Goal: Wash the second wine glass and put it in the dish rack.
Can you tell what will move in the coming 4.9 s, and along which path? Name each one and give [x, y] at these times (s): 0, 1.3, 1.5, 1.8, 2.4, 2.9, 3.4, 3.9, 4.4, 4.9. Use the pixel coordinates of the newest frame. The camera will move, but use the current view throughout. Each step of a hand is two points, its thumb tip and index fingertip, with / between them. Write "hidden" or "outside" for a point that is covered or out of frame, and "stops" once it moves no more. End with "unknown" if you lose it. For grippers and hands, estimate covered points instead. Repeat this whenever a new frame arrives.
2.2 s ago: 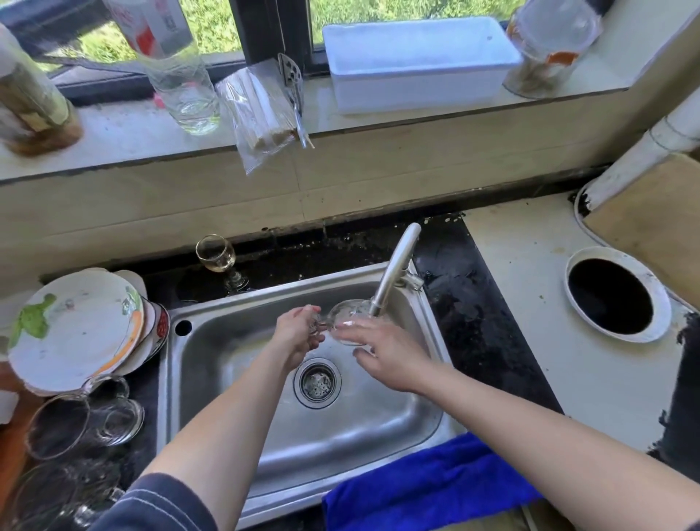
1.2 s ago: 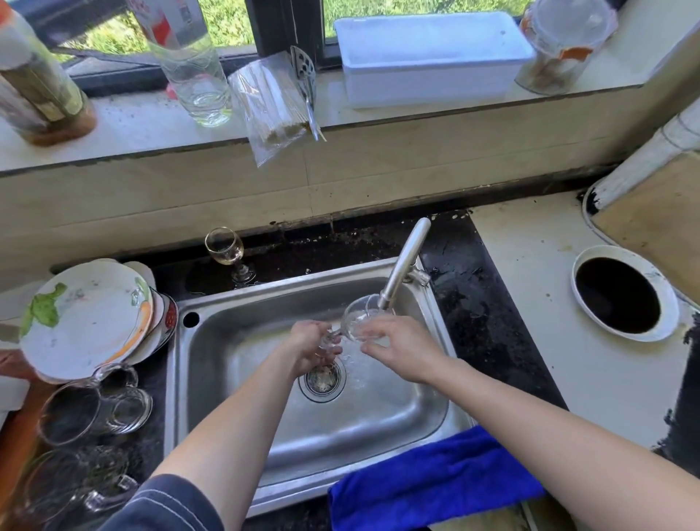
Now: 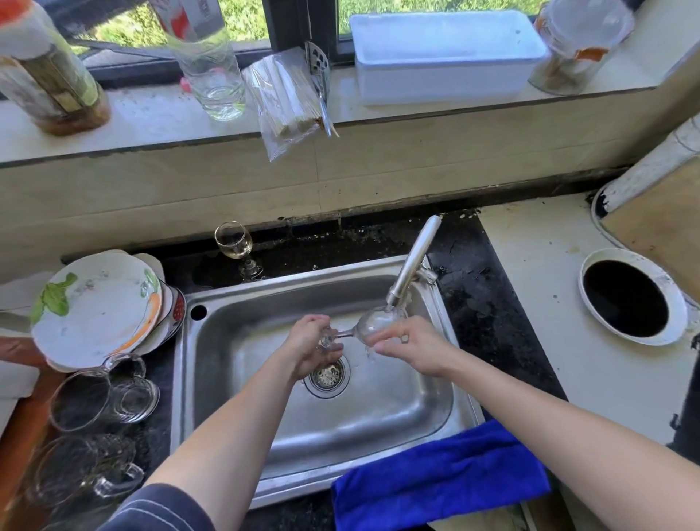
clear wine glass: [367, 328] [368, 331] [357, 310] [363, 323] [406, 328] [413, 333] [429, 339] [412, 335] [388, 331] [391, 334]
left hand: [330, 324]/[332, 321] [318, 314]/[321, 318] [312, 333]/[312, 329] [326, 346]/[324, 346] [397, 310]/[377, 304] [383, 308]/[385, 316] [399, 309]/[409, 310] [412, 316]/[421, 299] [379, 300]/[390, 301] [321, 305]/[326, 294]
right hand: [370, 346]/[365, 337] [353, 305]/[359, 319] [368, 283]/[363, 284] [362, 312]/[370, 289] [429, 312]/[431, 320] [409, 336]/[433, 319] [439, 342]/[453, 325] [420, 342]/[391, 358] [377, 358]/[383, 319] [373, 310]/[383, 342]

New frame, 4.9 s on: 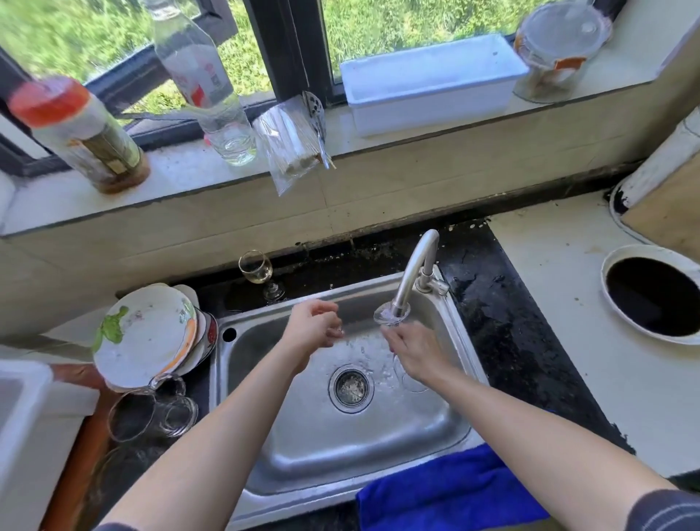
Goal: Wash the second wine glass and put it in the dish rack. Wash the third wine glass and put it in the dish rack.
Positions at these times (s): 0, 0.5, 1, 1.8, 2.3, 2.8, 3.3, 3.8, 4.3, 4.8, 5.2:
clear wine glass: [402, 345] [365, 346] [337, 405] hidden hidden hidden hidden hidden hidden hidden hidden
left hand: [333, 320]/[338, 310] [285, 356]/[295, 350] [275, 373]/[290, 371] outside unknown
right hand: [383, 323]/[396, 353] [373, 299]/[374, 323] [370, 366]/[373, 380] outside unknown

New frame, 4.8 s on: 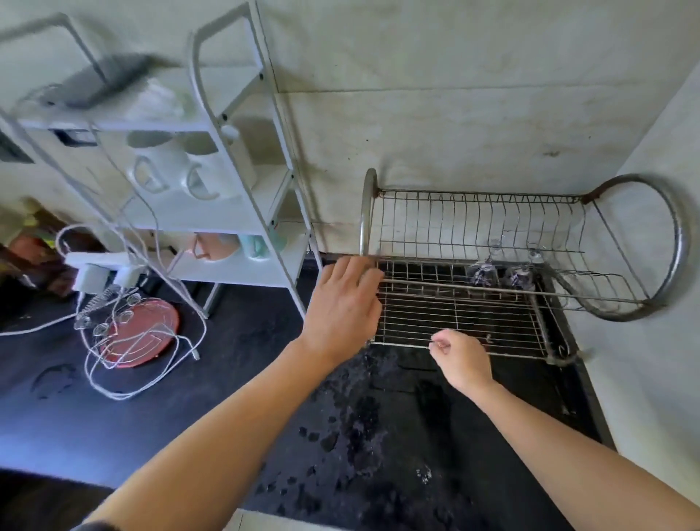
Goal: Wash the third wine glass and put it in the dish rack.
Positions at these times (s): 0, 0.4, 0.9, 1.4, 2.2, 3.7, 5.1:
left hand: [367, 291]/[374, 279] outside outside outside outside outside outside
right hand: [431, 344]/[431, 341] [237, 479]/[240, 475] outside outside outside outside outside

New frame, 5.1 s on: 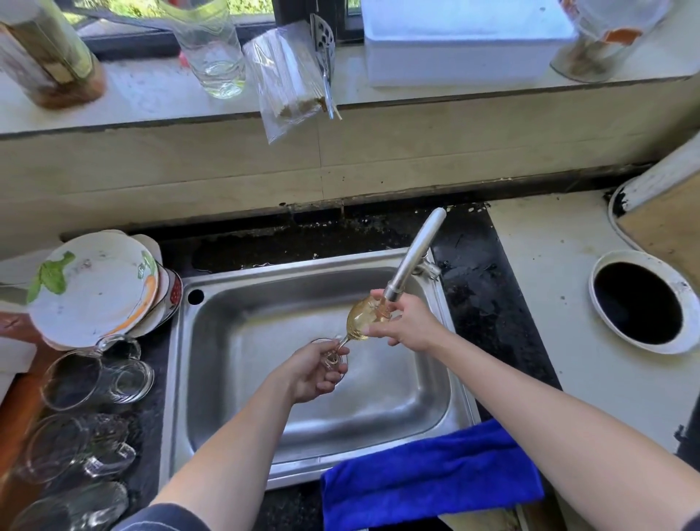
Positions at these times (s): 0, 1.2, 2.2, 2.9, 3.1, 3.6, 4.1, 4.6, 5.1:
small clear wine glass: [359, 325] [361, 327] [365, 315] [358, 302] [361, 311] [355, 336] [358, 317] [355, 335] [356, 322]
left hand: [340, 345]/[344, 353] [336, 332]/[333, 338] [348, 301]/[356, 312] [331, 287]/[341, 297] [328, 288]/[337, 296] [340, 313]/[344, 324] [325, 307]/[336, 310] [334, 319]/[340, 331] [317, 315]/[328, 318]
right hand: [361, 330]/[368, 300] [368, 297]/[377, 314] [388, 329]/[387, 328] [372, 330]/[350, 305] [384, 326]/[364, 300] [367, 358]/[356, 352] [357, 346]/[340, 317] [378, 348]/[357, 345] [356, 350]/[343, 326]

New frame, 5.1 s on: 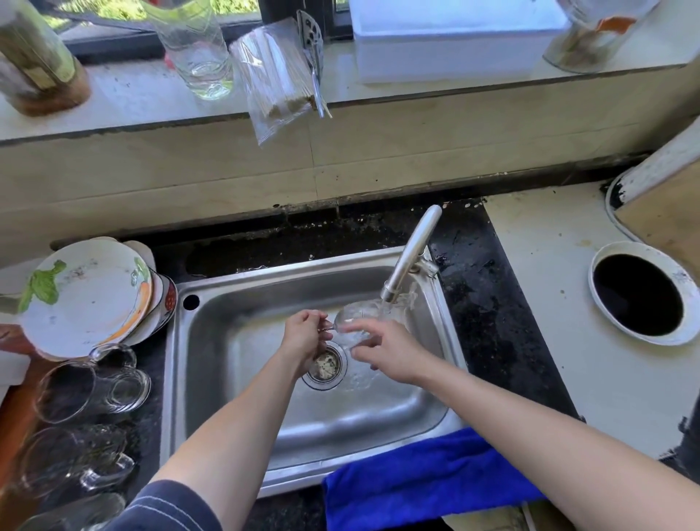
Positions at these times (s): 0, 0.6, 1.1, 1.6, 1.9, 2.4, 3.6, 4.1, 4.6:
small clear wine glass: [354, 323] [358, 314] [356, 324] [348, 311] [360, 311] [357, 322] [358, 321] [354, 303] [362, 317]
left hand: [315, 316]/[326, 319] [323, 317]/[327, 318] [320, 314]/[334, 316] [311, 309]/[324, 312] [325, 313]/[329, 314] [324, 298]/[327, 310] [335, 340]/[332, 338] [316, 327]/[314, 324] [318, 314]/[325, 316]
right hand: [354, 352]/[341, 328] [370, 309]/[372, 294] [358, 295]/[365, 314] [345, 304]/[355, 302] [367, 284]/[368, 292] [363, 291]/[374, 317] [359, 292]/[362, 295] [376, 274]/[358, 296] [357, 295]/[361, 301]

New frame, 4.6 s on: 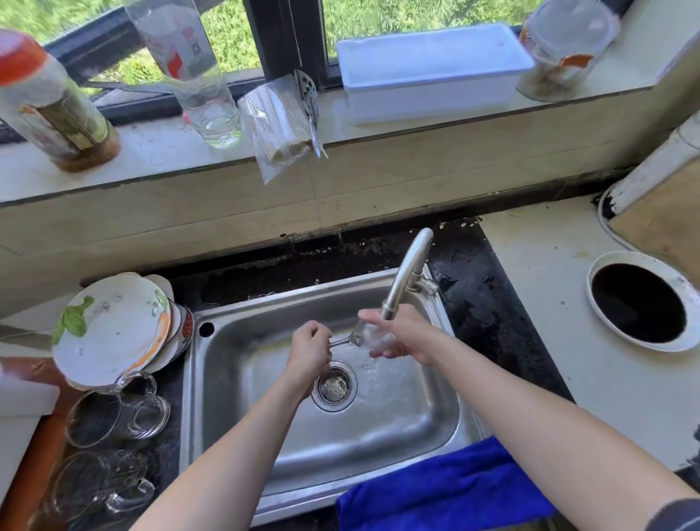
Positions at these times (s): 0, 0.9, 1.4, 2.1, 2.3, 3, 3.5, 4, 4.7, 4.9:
small clear wine glass: [365, 336] [399, 337] [408, 345] [426, 348] [420, 348] [409, 355] [380, 337] [374, 344] [510, 511] outside
metal faucet handle: [428, 287] [428, 287] [428, 287] [428, 287] [428, 287] [428, 287] [432, 287] [436, 303] stops
left hand: [325, 335]/[331, 337] [390, 329]/[370, 310] [374, 321]/[380, 325] [398, 315]/[401, 306] [392, 312]/[395, 309] [398, 330]/[406, 323] [377, 340]/[386, 320] [371, 351]/[371, 338] [499, 482]/[502, 471] outside
right hand: [359, 315]/[364, 321] [393, 350]/[413, 326] [401, 363]/[418, 334] [448, 345]/[431, 362] [441, 340]/[427, 359] [418, 354]/[403, 382] [428, 298]/[440, 277] [428, 322]/[434, 306] [488, 516]/[502, 505] outside

